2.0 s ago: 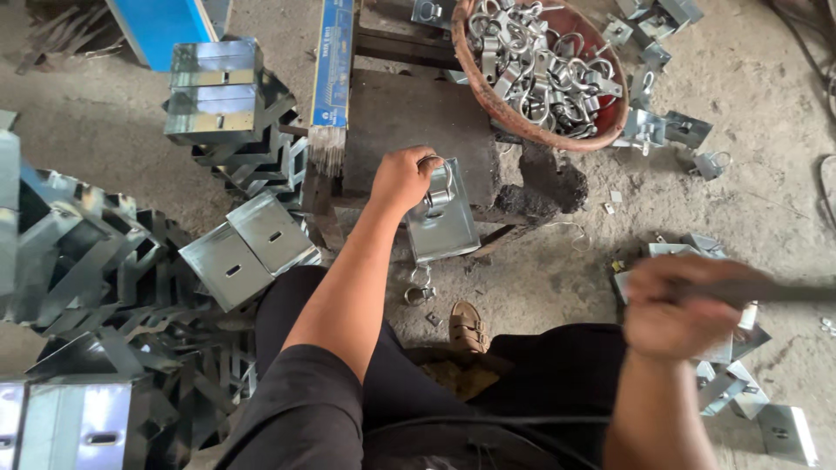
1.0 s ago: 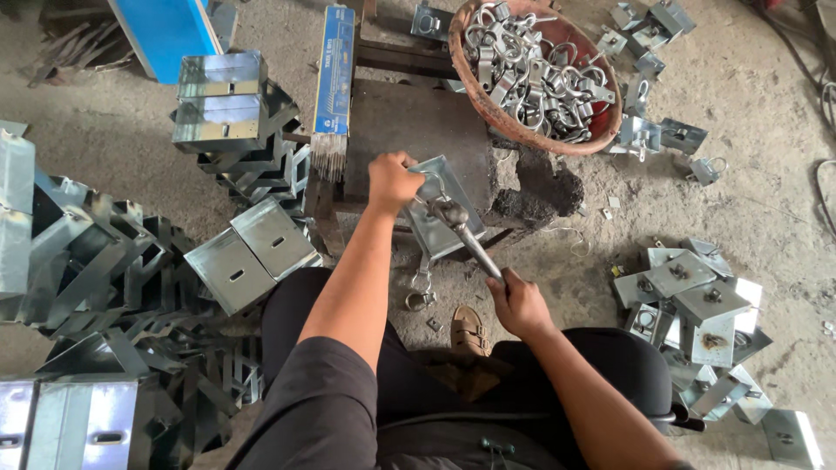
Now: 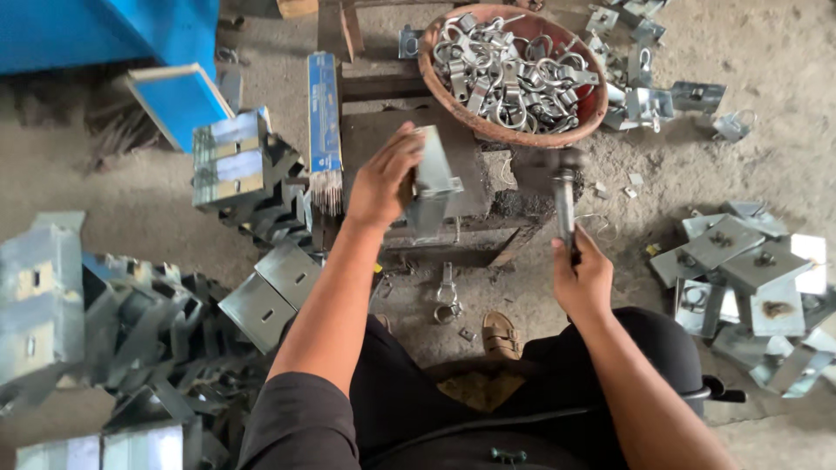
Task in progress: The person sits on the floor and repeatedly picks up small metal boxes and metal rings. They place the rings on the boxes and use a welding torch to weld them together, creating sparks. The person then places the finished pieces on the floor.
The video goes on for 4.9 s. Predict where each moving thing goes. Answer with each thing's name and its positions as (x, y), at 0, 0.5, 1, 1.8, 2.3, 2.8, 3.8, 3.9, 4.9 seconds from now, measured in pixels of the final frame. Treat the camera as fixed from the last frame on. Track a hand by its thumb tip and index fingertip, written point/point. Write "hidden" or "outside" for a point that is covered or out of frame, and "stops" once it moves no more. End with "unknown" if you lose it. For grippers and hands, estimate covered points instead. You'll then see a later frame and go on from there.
metal-handled hammer: (566, 209) (494, 212) (549, 203) (548, 217) stops
welding electrode holder with rod and cable: (718, 392) (718, 392) (718, 392) (718, 392) (689, 399) (715, 280) (542, 234) (541, 235) (546, 227)
slotted shiny metal box: (431, 180) (418, 185) (413, 156) (416, 184) (420, 181) (416, 184) (400, 176) stops
metal ring with tab: (449, 187) (433, 160) (417, 135) (411, 175) (416, 174) (412, 175) (397, 170) stops
left hand: (415, 168)/(421, 161) (398, 167)/(408, 162) (391, 196)/(383, 195) (411, 172)/(406, 168) (408, 169)/(410, 164) (406, 170)/(405, 171) (392, 166)/(353, 149) (392, 165)/(352, 148) (389, 171)/(348, 150)
right hand: (557, 241)/(564, 224) (496, 247)/(503, 225) (541, 242)/(542, 213) (666, 291)/(683, 280) (694, 366)/(665, 365) (710, 271)/(702, 256) (487, 250)/(508, 226) stops

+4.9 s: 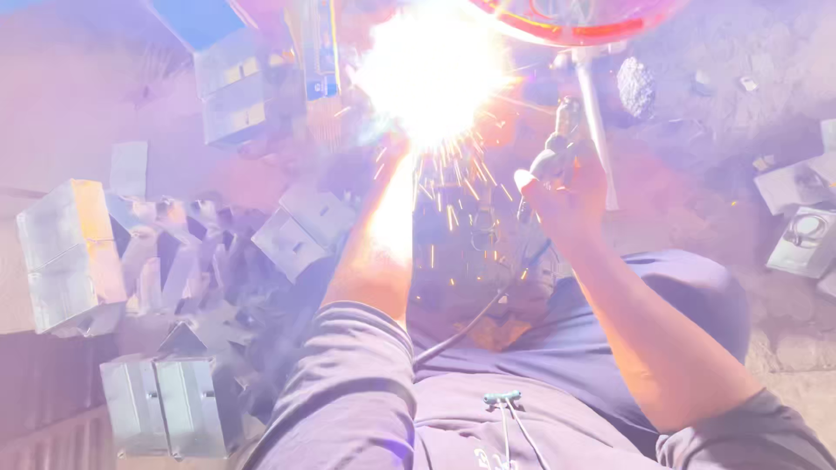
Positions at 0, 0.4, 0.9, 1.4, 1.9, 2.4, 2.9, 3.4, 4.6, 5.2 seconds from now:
welding electrode holder with rod and cable: (554, 159) (555, 162) (550, 161) (564, 150) (576, 143) (585, 148) (633, 162) (623, 181) (540, 172) (540, 166)
slotted shiny metal box: (426, 94) (427, 94) (424, 92) (423, 89) (415, 91) (404, 99) (405, 100) (434, 106) (428, 116) (432, 110)
metal ring with tab: (420, 85) (419, 84) (419, 84) (419, 84) (419, 84) (419, 84) (407, 120) (410, 81) (424, 113) hidden
left hand: (413, 88)/(364, 70) (415, 81)/(360, 71) (404, 88)/(354, 70) (409, 78)/(356, 65) (401, 79)/(352, 65) (468, 128)/(383, 122) (361, 160)/(422, 138) (403, 148)/(386, 106) (385, 171)/(371, 89) (388, 165)/(374, 85)
right hand: (522, 174)/(550, 148) (525, 174)/(552, 142) (520, 175)/(545, 149) (528, 162)/(562, 130) (550, 146)/(579, 125) (565, 129)/(600, 100) (623, 125)/(650, 110) (598, 144)/(628, 124) (523, 173)/(543, 145) (527, 173)/(548, 145)

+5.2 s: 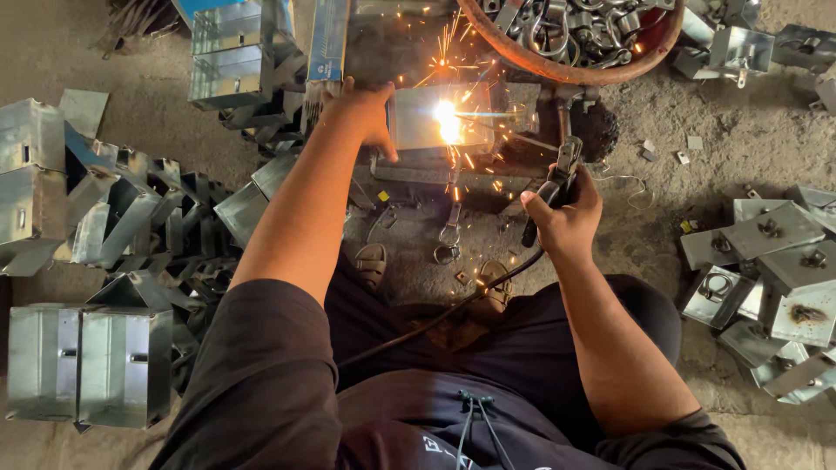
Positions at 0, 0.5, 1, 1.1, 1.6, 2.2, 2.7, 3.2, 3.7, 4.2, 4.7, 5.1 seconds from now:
welding electrode holder with rod and cable: (554, 187) (549, 186) (552, 186) (569, 182) (438, 246) (409, 233) (404, 229) (402, 230) (404, 233) (568, 231) (427, 268) (406, 240)
left hand: (388, 162)/(389, 84) (389, 166)/(388, 87) (393, 163)/(388, 75) (400, 162)/(388, 68) (481, 286)/(482, 254) (492, 276)/(494, 266) (494, 278)/(498, 261) (497, 281)/(502, 257) (498, 285)/(505, 254) (484, 275)/(491, 238) (479, 315)/(486, 291) (471, 300)/(474, 271)
right hand: (529, 194)/(551, 173) (528, 197)/(549, 176) (534, 191)/(556, 170) (547, 180)/(572, 165) (464, 251)/(488, 212) (426, 246)/(433, 207) (424, 244)/(428, 208) (426, 245)/(430, 209) (425, 247)/(429, 213) (630, 211)/(632, 208) (444, 268)/(455, 240) (429, 251)/(433, 219)

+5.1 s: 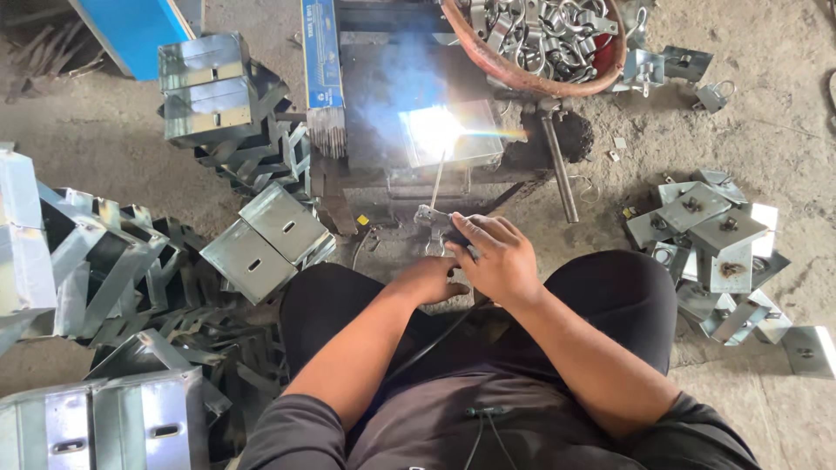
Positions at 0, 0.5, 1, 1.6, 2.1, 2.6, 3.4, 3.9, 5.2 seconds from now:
welding electrode holder with rod and cable: (452, 232) (442, 229) (491, 213) (712, 322) (726, 375) (696, 329) stops
slotted shiny metal box: (449, 136) (449, 136) (449, 136) (450, 138) (438, 120) (656, 241) hidden hidden (684, 159)
metal ring with tab: (452, 127) (452, 127) (452, 127) (451, 134) (475, 122) (715, 263) hidden hidden hidden
slotted shiny metal box: (146, 422) (146, 422) (146, 422) (146, 422) (146, 422) (146, 422) (146, 422) (146, 422) (417, 176)
left hand: (466, 294)/(462, 266) (468, 290)/(466, 261) (465, 277)/(462, 245) (416, 184)/(409, 94) (432, 153)/(454, 78) (692, 271)/(728, 219) (365, 242)/(365, 205) (80, 294)/(44, 300) (373, 196)/(386, 193)
right hand: (450, 246)/(455, 214) (450, 241)/(452, 210) (499, 217)/(510, 189) (717, 322)/(695, 317) (666, 377)/(643, 395) (692, 420)/(680, 433) (706, 277)/(691, 292) (535, 166)/(537, 175) (486, 178)/(487, 179)

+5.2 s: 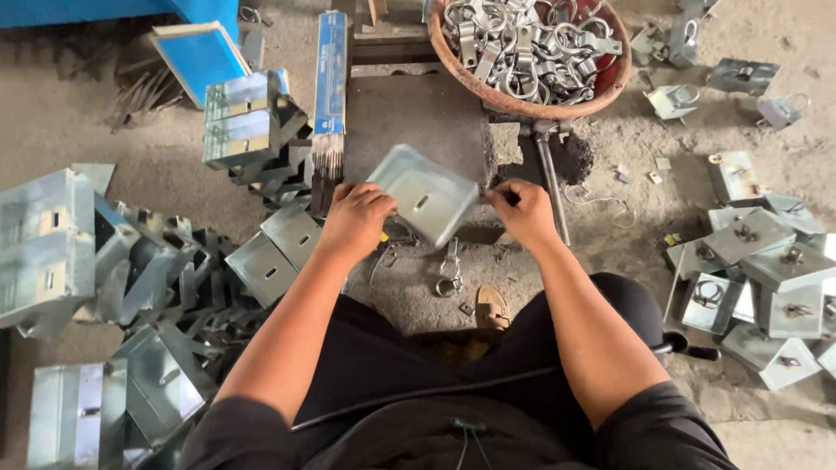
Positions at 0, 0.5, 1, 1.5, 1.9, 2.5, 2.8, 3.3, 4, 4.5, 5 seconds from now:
metal-handled hammer: (549, 176) (549, 176) (549, 176) (549, 176) (549, 176) (570, 164) (571, 172) (590, 135) (562, 177) (501, 215) (570, 165)
slotted shiny metal box: (422, 196) (440, 213) (427, 195) (427, 195) (442, 196) (459, 204) (462, 205) (473, 205) (474, 195) (472, 194) (440, 136)
metal ring with tab: hidden hidden hidden (530, 161) (475, 188) (447, 178) (448, 181) (460, 178) (459, 172) (455, 178) (422, 100)
left hand: (378, 213)/(390, 211) (487, 153)/(482, 139) (584, 111)/(587, 100) (521, 140)/(517, 144) (474, 156)/(478, 166) (442, 149)/(438, 156) (449, 149)/(440, 155) (458, 147)/(450, 154) (458, 152)/(452, 147) (440, 158)/(439, 146) (429, 161)/(426, 157)
right hand: (491, 197)/(494, 198) (495, 223)/(500, 209) (529, 213)/(530, 199) (538, 190)/(547, 179) (482, 225)/(485, 213) (560, 192)/(587, 163) (577, 206)/(587, 181) (587, 200)/(592, 195) (559, 230)/(571, 207) (520, 245)/(531, 224) (587, 204)/(589, 175)

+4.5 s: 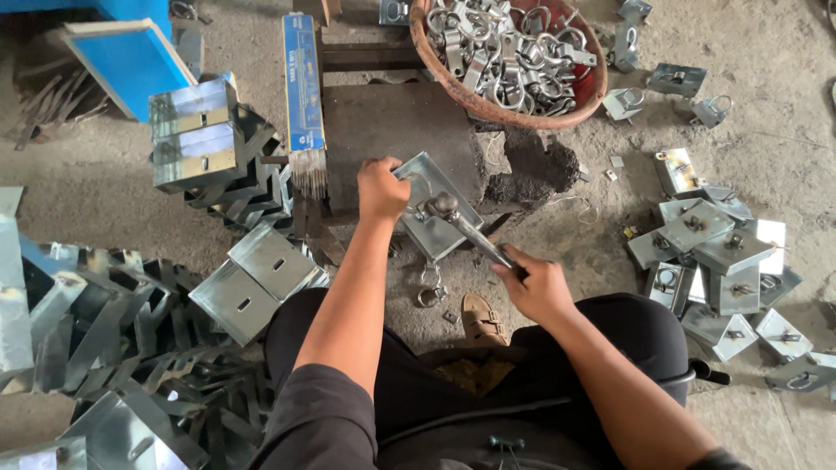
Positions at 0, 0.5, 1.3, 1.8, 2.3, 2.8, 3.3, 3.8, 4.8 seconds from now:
metal-handled hammer: (473, 235) (527, 178) (522, 195) stops
welding electrode holder with rod and cable: (708, 373) (708, 373) (708, 373) (669, 360) (649, 247) (542, 227) (537, 223) (534, 221) (533, 217)
slotted shiny metal box: (432, 209) (404, 155) (388, 158) (404, 159) (405, 161) (401, 159) (401, 160) (399, 158) (400, 152)
metal ring with tab: (418, 196) (391, 123) (401, 153) (415, 155) (412, 152) (405, 151) (406, 150) hidden hidden
left hand: (401, 175)/(399, 163) (401, 187)/(399, 183) (394, 146)/(393, 147) (407, 146)/(401, 145) (396, 149)/(399, 140) (396, 145)/(396, 140) (398, 147)/(403, 142) (394, 145)/(399, 136) (395, 140)/(375, 122)
right hand: (496, 266)/(502, 243) (546, 216)/(545, 187) (658, 302)/(672, 303) (669, 350)/(637, 350) (608, 220)/(618, 212) (490, 231)/(512, 208) (484, 232)/(503, 214) stops

